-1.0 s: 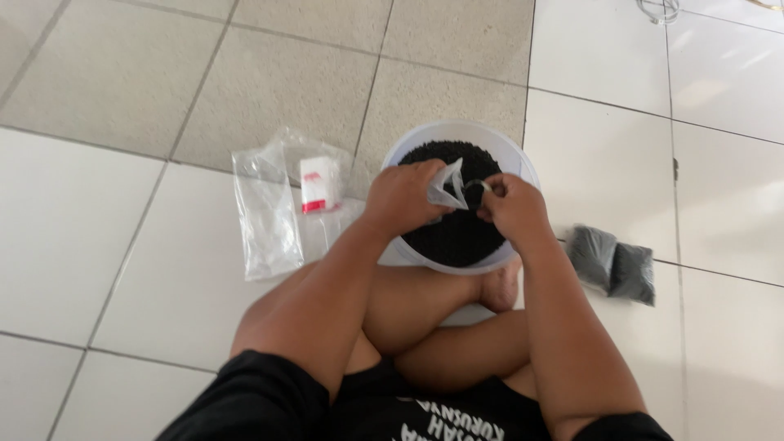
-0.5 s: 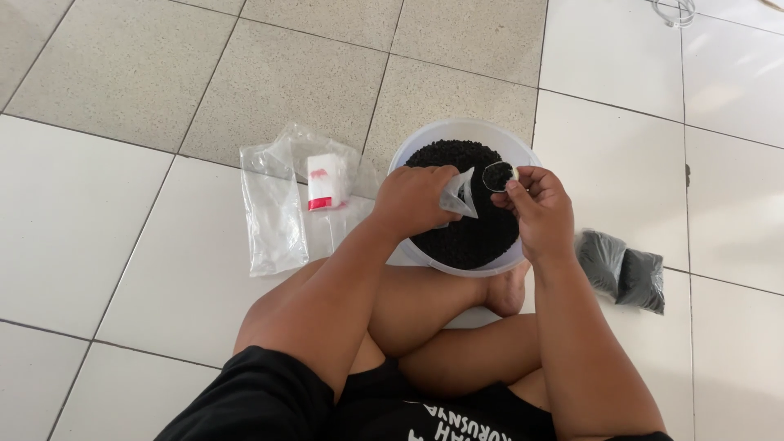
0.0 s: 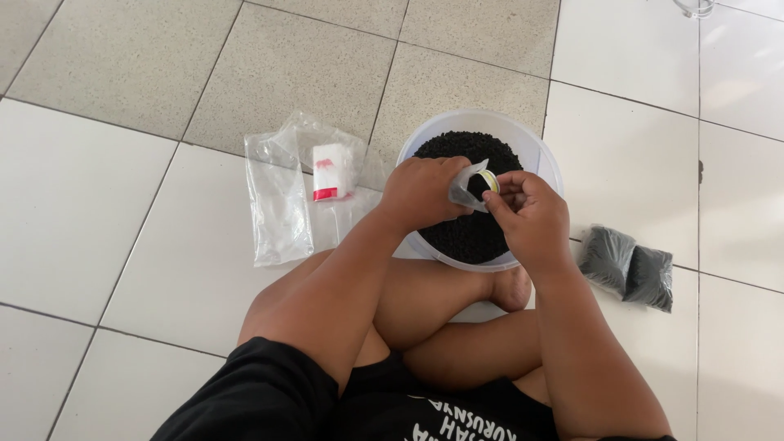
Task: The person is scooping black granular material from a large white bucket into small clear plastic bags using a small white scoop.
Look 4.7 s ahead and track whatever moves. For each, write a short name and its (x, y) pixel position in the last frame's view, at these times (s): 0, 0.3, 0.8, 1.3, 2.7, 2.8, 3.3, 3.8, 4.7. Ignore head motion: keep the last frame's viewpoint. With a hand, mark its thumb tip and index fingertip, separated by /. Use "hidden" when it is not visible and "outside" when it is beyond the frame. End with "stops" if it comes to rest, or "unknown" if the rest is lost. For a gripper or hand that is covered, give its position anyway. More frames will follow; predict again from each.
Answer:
small white scoop: (484, 185) (485, 186) (509, 188) (485, 245) (483, 178) (478, 178) hidden hidden (483, 180)
right hand: (488, 193)/(500, 184) (489, 196)/(498, 188) (511, 192)/(520, 185) (487, 234)/(487, 229) (509, 189)/(515, 177) (498, 198)/(504, 173) (491, 199)/(500, 197) (496, 195)/(496, 196) (490, 193)/(492, 172)

